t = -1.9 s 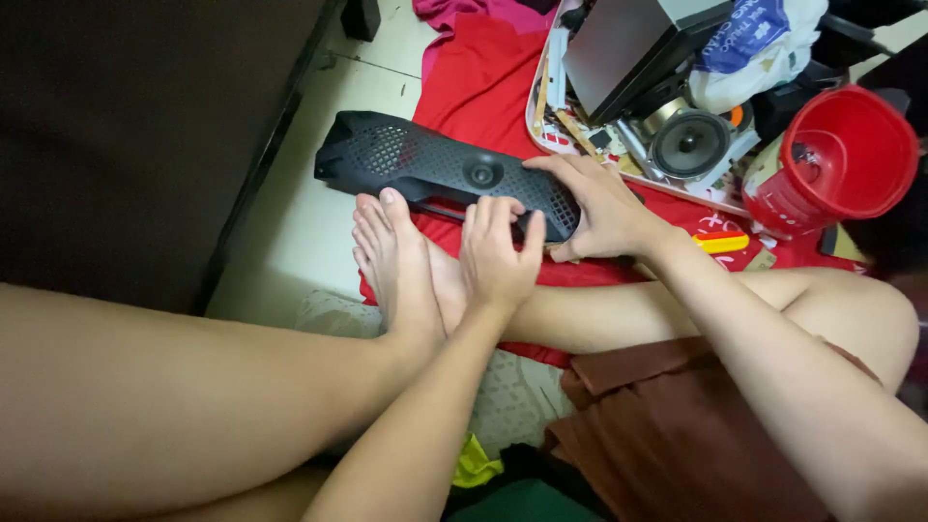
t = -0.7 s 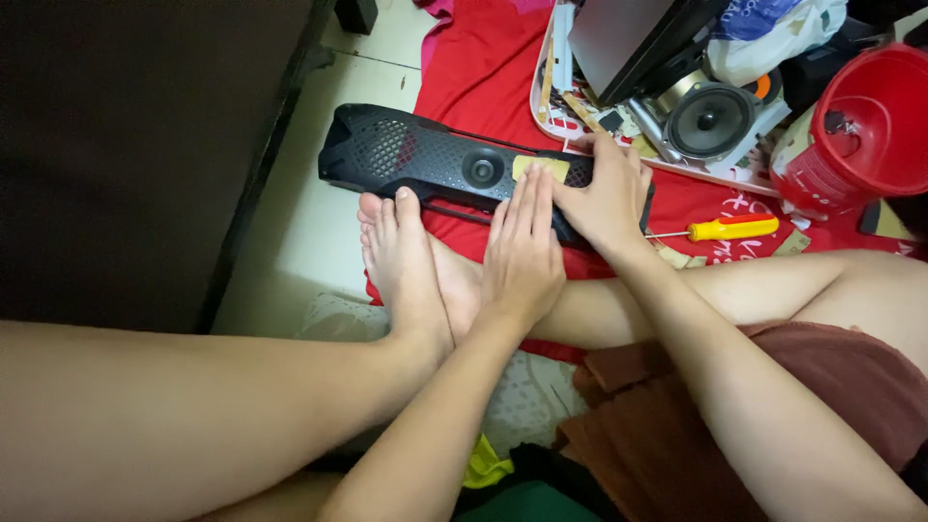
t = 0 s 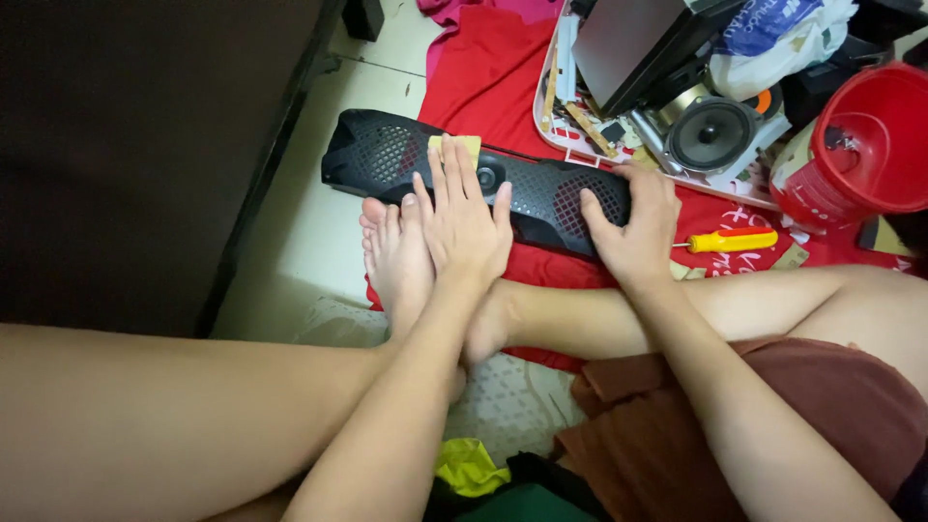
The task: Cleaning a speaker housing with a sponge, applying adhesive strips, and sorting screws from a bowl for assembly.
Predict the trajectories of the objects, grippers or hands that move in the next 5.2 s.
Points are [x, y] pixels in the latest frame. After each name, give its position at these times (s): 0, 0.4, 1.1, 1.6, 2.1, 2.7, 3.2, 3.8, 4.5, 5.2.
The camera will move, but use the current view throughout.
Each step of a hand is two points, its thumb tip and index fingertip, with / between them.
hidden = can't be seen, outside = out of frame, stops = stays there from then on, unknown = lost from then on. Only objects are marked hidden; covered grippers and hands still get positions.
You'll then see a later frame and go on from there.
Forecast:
yellow-backed sandpaper piece: [454, 149] [517, 169] [477, 169] [396, 145] [391, 147] [408, 148] [451, 151] [376, 130] [537, 167] [379, 143]
left hand: [510, 186]/[460, 144] [559, 225]/[524, 167] [543, 218]/[481, 171] [473, 158]/[402, 146] [470, 164]/[398, 151] [483, 178]/[415, 154] [416, 208]/[396, 213] [435, 133]/[378, 133] [565, 184]/[532, 168] [449, 152]/[385, 147]
right hand: [585, 197]/[614, 171] [577, 193]/[603, 170] [557, 209]/[577, 168] [572, 203]/[583, 172] [573, 203]/[579, 175] [588, 201]/[590, 176] [596, 199]/[600, 179] [602, 201]/[604, 180] [593, 203]/[598, 182] [591, 200]/[595, 183]

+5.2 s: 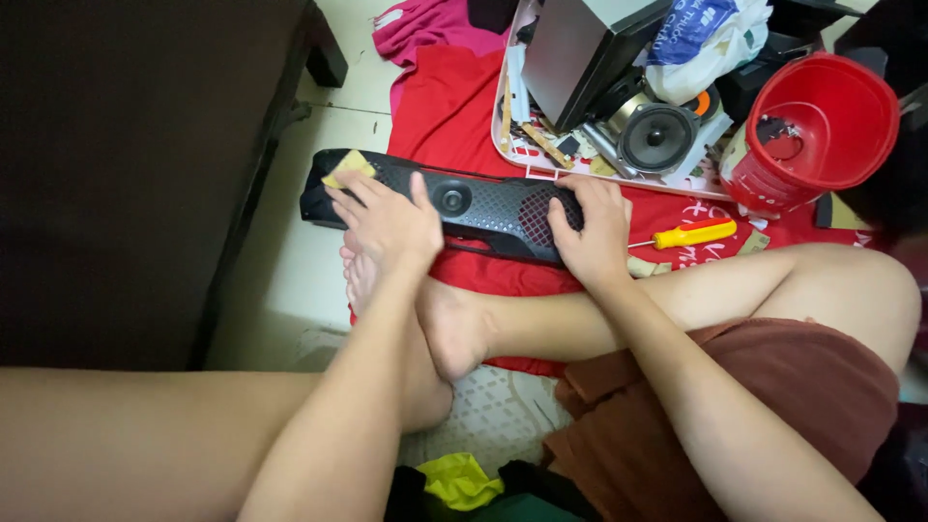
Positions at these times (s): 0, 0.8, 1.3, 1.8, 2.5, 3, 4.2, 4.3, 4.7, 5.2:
black speaker grille panel: [454, 206] [455, 202] [445, 197] [450, 178] [410, 197] [401, 194] [431, 203] stops
yellow-backed sandpaper piece: [349, 170] [413, 198] [456, 215] [462, 202] [467, 130] [539, 131] [538, 184] [562, 202] [711, 153] [694, 158]
white notched plastic strip: [518, 84] [518, 84] [518, 84] [518, 84] [518, 84] [518, 84] [509, 188] [513, 196] [508, 211] [507, 212]
left hand: [416, 171]/[357, 173] [492, 222]/[423, 205] [486, 269]/[460, 222] [443, 258]/[418, 238] [465, 238]/[447, 225] [473, 239]/[456, 223] [498, 161]/[511, 185] [523, 187]/[532, 201] [520, 206]/[523, 220] [520, 210]/[523, 223]
right hand: [552, 202]/[554, 185] [552, 202]/[553, 183] [492, 265]/[462, 206] [485, 212]/[467, 176] [464, 144]/[462, 147] [526, 145]/[541, 137] [509, 211]/[526, 216] [527, 230]/[550, 238] [695, 165]/[710, 170] [678, 171]/[696, 173]

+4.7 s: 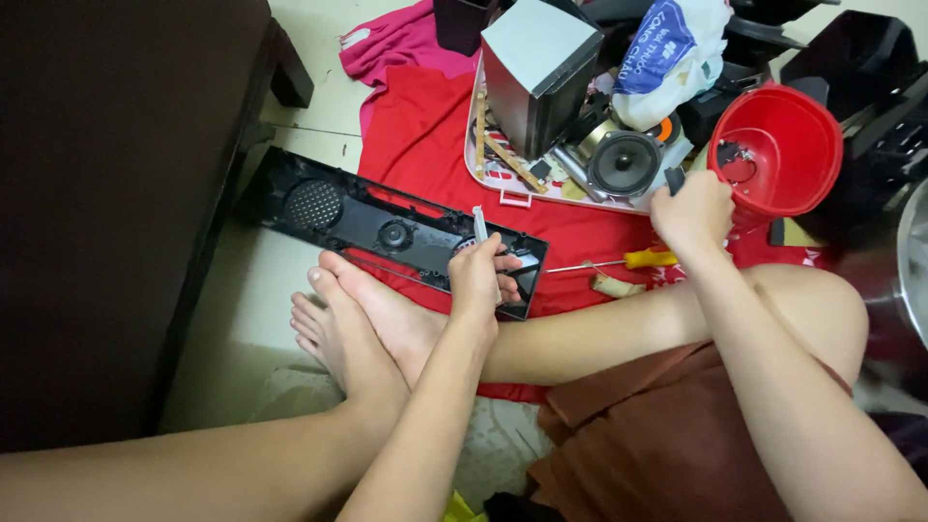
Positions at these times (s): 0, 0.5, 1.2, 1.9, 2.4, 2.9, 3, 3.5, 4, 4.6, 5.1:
yellow-backed sandpaper piece: [674, 180] [659, 184] [670, 173] [686, 217] [639, 250] [611, 232] [624, 229] [558, 210] [541, 201] [479, 238] [500, 246]
white notched plastic strip: [481, 235] [480, 235] [482, 235] [608, 252] [401, 255] [277, 206] [295, 203] [480, 179] [471, 194] [433, 227] [471, 219]
white notched plastic strip: [666, 168] [666, 168] [676, 149] [656, 226] [630, 273] [623, 291] [628, 291] [648, 297] [686, 307] stops
left hand: [492, 235]/[496, 248] [492, 239]/[496, 251] [494, 239]/[498, 251] [624, 256]/[588, 250] [367, 261]/[375, 245] [206, 207]/[227, 191] [224, 202]/[240, 183] [437, 243]/[431, 225] [454, 270]/[430, 247] [429, 290]/[411, 256] [365, 222]/[359, 168]
right hand: [661, 192]/[674, 196] [645, 197]/[661, 198] [647, 198]/[668, 195] [685, 215]/[687, 211] [636, 244]/[630, 235] [606, 244]/[602, 232] [619, 241]/[617, 225] [523, 210]/[553, 181] [519, 190]/[547, 163] [455, 245]/[456, 230] [488, 244]/[482, 264]

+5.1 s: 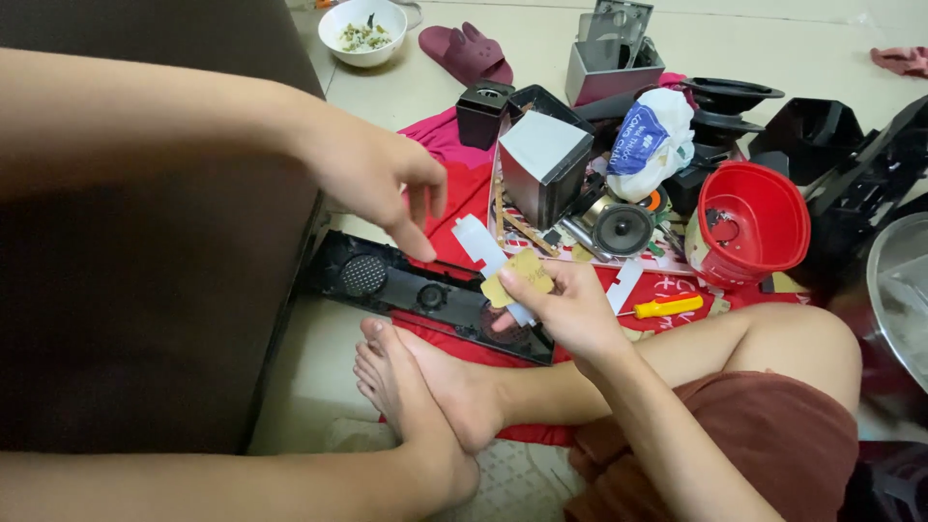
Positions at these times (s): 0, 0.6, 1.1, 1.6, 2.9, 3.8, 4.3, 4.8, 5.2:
yellow-backed sandpaper piece: [516, 280] [529, 270] [479, 255] [471, 271] [515, 247] [534, 250] [509, 246] [555, 240] [510, 244]
white notched plastic strip: [493, 265] [513, 256] [450, 258] [443, 273] [475, 266] [416, 224] [470, 239] [406, 213] [447, 211]
left hand: [422, 258]/[414, 225] [451, 221]/[409, 230] [466, 290]/[484, 249] [444, 304]/[458, 262] [455, 283]/[436, 278] [381, 233]/[357, 229] [469, 248]/[440, 268] [419, 247]/[401, 259] [419, 254]/[411, 261]
right hand: [508, 278]/[503, 295] [517, 262]/[511, 276] [464, 245]/[461, 286] [455, 276]/[483, 243] [513, 230]/[503, 268] [528, 250]/[523, 278] [484, 249]/[502, 230] [539, 234]/[551, 233] [486, 238]/[510, 234]

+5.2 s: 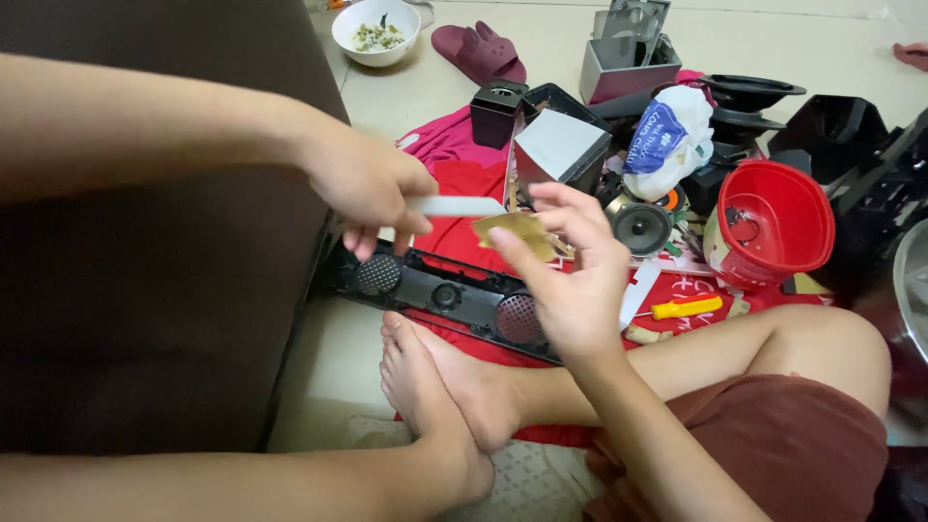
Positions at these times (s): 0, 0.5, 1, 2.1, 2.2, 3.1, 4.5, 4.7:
yellow-backed sandpaper piece: [513, 236] [497, 246] [518, 246] [593, 302] [604, 288] [600, 303] [602, 326] [599, 316]
white notched plastic strip: [450, 206] [452, 229] [463, 233] [570, 294] [567, 302] [579, 308] [591, 316] [582, 312]
left hand: [423, 249]/[415, 257] [419, 260]/[416, 266] [436, 240]/[435, 247] [576, 269]/[579, 278] [578, 280]/[582, 295] [595, 302]/[589, 304] [607, 310]/[596, 306] [593, 305]/[586, 299]
right hand: [489, 232]/[513, 226] [471, 249]/[498, 255] [500, 245]/[519, 249] [587, 303]/[596, 292] [600, 289]/[612, 282] [619, 282]/[600, 313] [616, 297]/[609, 333] [615, 293]/[609, 331]

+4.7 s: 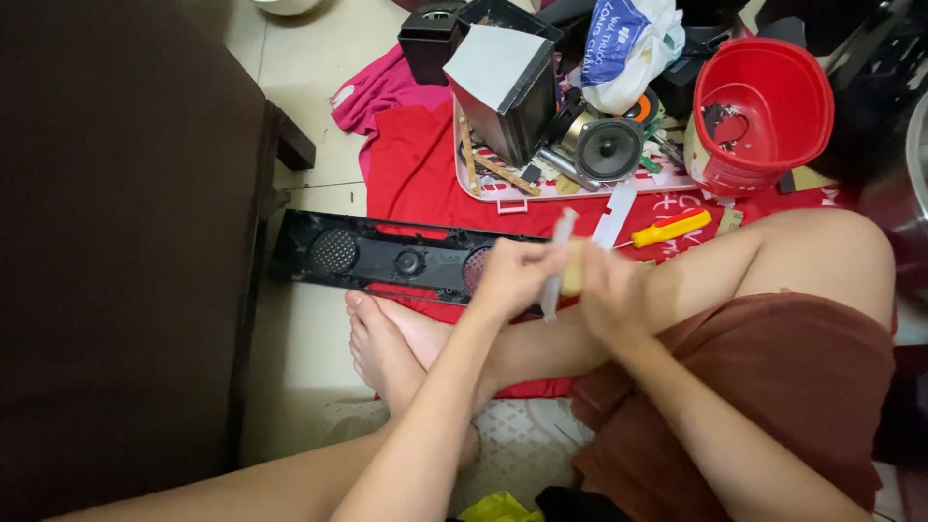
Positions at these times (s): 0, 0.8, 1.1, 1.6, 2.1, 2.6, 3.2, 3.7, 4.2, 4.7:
yellow-backed sandpaper piece: [573, 271] [580, 263] [576, 276] [580, 280] [561, 286] [557, 301] [561, 287] [565, 283] [563, 287] [605, 252]
white notched plastic strip: [557, 265] [568, 275] [565, 265] [571, 274] [559, 255] [552, 264] [563, 246] [552, 289] [557, 288] [548, 272]
left hand: [567, 257]/[561, 250] [578, 268]/[572, 263] [576, 253]/[569, 253] [585, 260]/[580, 258] [574, 241]/[561, 250] [560, 249]/[558, 262] [570, 249]/[570, 263] [567, 275]/[565, 285] [576, 267]/[577, 290] [561, 250]/[548, 284]
right hand: [588, 242]/[586, 285] [600, 237]/[586, 279] [593, 242]/[589, 284] [599, 244]/[594, 290] [577, 253]/[570, 295] [558, 266]/[561, 310] [573, 250]/[563, 288] [583, 245]/[567, 285] [583, 247]/[564, 290] [634, 230]/[610, 252]

